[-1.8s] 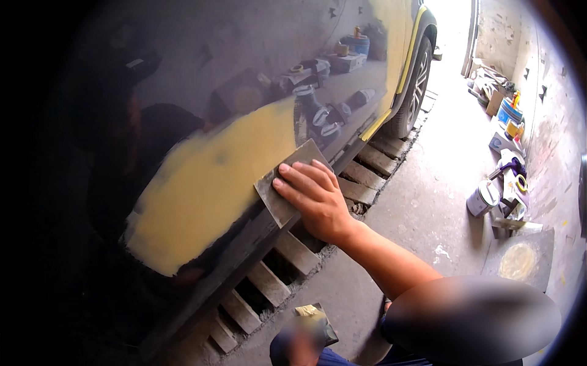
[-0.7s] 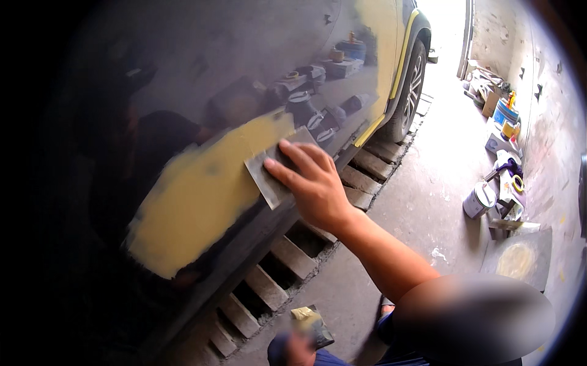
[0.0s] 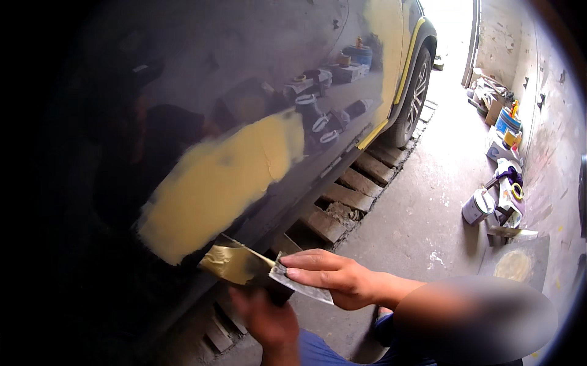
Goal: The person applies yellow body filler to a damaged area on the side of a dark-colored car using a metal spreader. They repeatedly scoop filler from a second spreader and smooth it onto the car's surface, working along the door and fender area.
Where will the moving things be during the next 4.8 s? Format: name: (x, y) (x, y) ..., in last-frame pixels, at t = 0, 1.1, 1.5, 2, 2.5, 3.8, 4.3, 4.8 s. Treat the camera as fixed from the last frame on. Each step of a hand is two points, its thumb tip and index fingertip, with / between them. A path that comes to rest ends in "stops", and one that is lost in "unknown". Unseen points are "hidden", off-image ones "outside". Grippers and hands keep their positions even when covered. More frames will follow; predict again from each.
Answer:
metal spreader with a mostly bare blade: (301, 283) (285, 199) (282, 142) (293, 228) (320, 171) (302, 193) (298, 291) (311, 284)
metal spreader loaded with yellow filler: (244, 270) (252, 308) (255, 310) (258, 289) (233, 290) (254, 298) (245, 286) (214, 289)
left hand: (259, 297)/(238, 270) (259, 329)/(238, 305) (262, 331)/(240, 306) (261, 311)/(242, 282) (240, 315)/(215, 286) (257, 318)/(238, 290) (251, 308)/(229, 281) (232, 313)/(204, 289)
right hand: (310, 288)/(287, 275) (297, 216)/(271, 203) (296, 154)/(271, 135) (307, 237)/(291, 216) (330, 181)/(317, 160) (309, 208)/(293, 190) (312, 294)/(286, 283) (315, 282)/(313, 262)

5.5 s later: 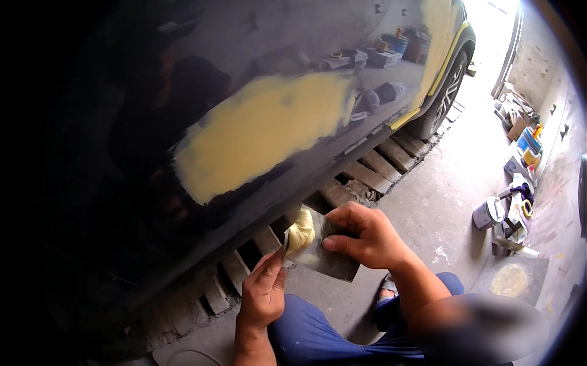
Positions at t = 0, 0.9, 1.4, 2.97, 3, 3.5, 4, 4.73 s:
metal spreader with a mostly bare blade: (323, 245) (328, 256) (310, 242) (301, 259) (305, 248) (270, 112) (316, 143) (300, 86)
metal spreader loaded with yellow filler: (287, 240) (303, 283) (280, 249) (236, 253) (236, 255) (251, 265) (249, 259) (244, 263)
left hand: (285, 271)/(286, 245) (289, 288)/(291, 267) (280, 272)/(273, 247) (243, 284)/(223, 249) (239, 283)/(217, 248) (252, 288)/(236, 256) (250, 281)/(233, 248) (246, 287)/(226, 253)
right hand: (325, 244)/(328, 222) (353, 274)/(323, 261) (324, 272)/(309, 244) (312, 273)/(293, 239) (316, 277)/(296, 247) (288, 146)/(263, 110) (320, 176)/(316, 136) (289, 123)/(305, 73)

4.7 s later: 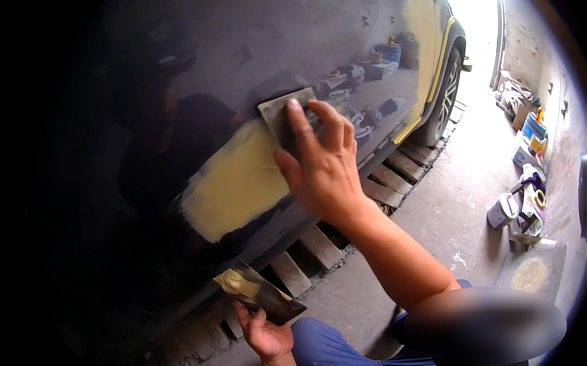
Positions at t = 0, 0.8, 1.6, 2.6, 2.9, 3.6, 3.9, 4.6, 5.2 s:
metal spreader with a mostly bare blade: (292, 122) (317, 161) (347, 160) (402, 262) (399, 241) (490, 132) (509, 96) (492, 109) (481, 94)
metal spreader loaded with yellow filler: (259, 292) (261, 295) (264, 295) (315, 244) (374, 219) (475, 141) (479, 99) (451, 87) (452, 91)
left hand: (261, 314)/(241, 283) (263, 317)/(247, 288) (265, 316)/(249, 288) (318, 271)/(295, 241) (378, 243)/(373, 211) (466, 135)/(463, 127) (480, 97)/(470, 93) (455, 87)/(445, 84) (453, 81)/(445, 87)
right hand: (287, 159)/(295, 109) (315, 191)/(318, 148) (338, 183)/(352, 152) (414, 266)/(400, 252) (406, 238)/(400, 228) (506, 153)/(493, 128) (513, 106)/(510, 91) (499, 105)/(483, 110) (487, 88)/(468, 95)

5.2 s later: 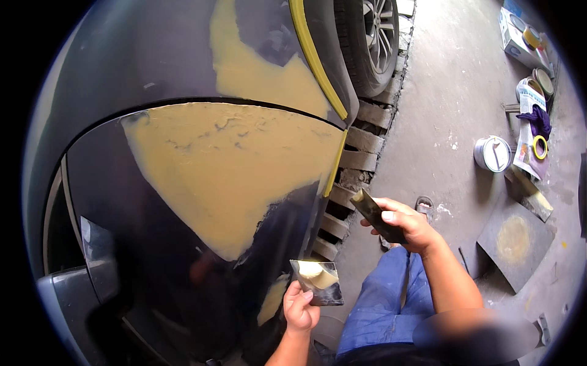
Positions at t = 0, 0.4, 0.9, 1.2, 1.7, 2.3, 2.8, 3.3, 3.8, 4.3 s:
metal spreader with a mostly bare blade: (377, 217) (362, 220) (304, 163) (305, 247) (312, 220) (246, 159) (239, 160) (249, 156) (239, 159) (248, 159)
metal spreader loaded with yellow filler: (317, 282) (309, 291) (303, 293) (266, 250) (213, 269) (184, 283) (181, 291) stops
left hand: (309, 294)/(312, 279) (303, 303)/(305, 288) (295, 305)/(295, 289) (274, 274)/(263, 250) (209, 288)/(187, 269) (187, 293)/(165, 240) (184, 294)/(162, 241) stops
right hand: (384, 215)/(365, 204) (365, 216)/(349, 204) (314, 187)/(305, 160) (327, 280)/(298, 246) (323, 250)/(310, 218) (230, 173)/(254, 128) (222, 166)/(251, 128) (232, 156)/(262, 128) (223, 163)/(253, 129) (230, 158)/(261, 131)

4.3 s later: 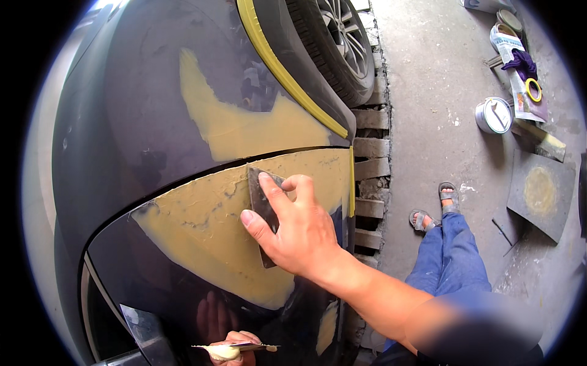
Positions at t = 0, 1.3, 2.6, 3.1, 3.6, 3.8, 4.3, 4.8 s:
metal spreader with a mostly bare blade: (266, 214) (285, 201) (321, 181) (282, 208) (284, 195) (289, 204) (303, 190) (300, 195)
metal spreader loaded with yellow filler: (235, 349) (234, 349) (236, 347) (238, 348) (239, 348) (239, 348) (249, 348) (252, 347)
right hand: (248, 219)/(270, 182) (274, 199)/(292, 170) (311, 205)/(326, 163) (281, 240)/(287, 174) (282, 224)/(292, 166) (287, 236)/(289, 173) (299, 219)/(305, 165) (295, 226)/(300, 170)

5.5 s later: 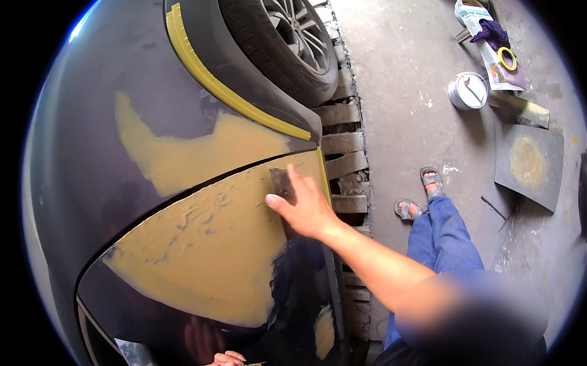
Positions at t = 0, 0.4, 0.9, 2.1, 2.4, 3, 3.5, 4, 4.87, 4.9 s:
metal spreader with a mostly bare blade: (284, 192) (279, 196) (279, 193) (351, 214) (383, 224) (403, 189) (376, 157) (291, 162) (407, 182) (407, 186)
metal spreader loaded with yellow filler: hidden hidden hidden (331, 286) (339, 226) (367, 204) (353, 222) (375, 244) (365, 241) (367, 240)
left hand: outside/(191, 336) outside/(191, 335) outside/(192, 335) (325, 303)/(319, 274) (342, 243)/(331, 229) (364, 215)/(361, 202) (354, 236)/(346, 224) (374, 255)/(368, 244) (365, 254)/(358, 240) (367, 254)/(361, 239)
right hand: (269, 199)/(294, 170) (268, 188)/(283, 174) (271, 185)/(282, 173) (361, 205)/(333, 200) (394, 242)/(368, 217) (400, 183)/(389, 178) (387, 161)/(368, 152) (317, 162)/(298, 159) (407, 179)/(401, 165) (409, 182)/(404, 168)

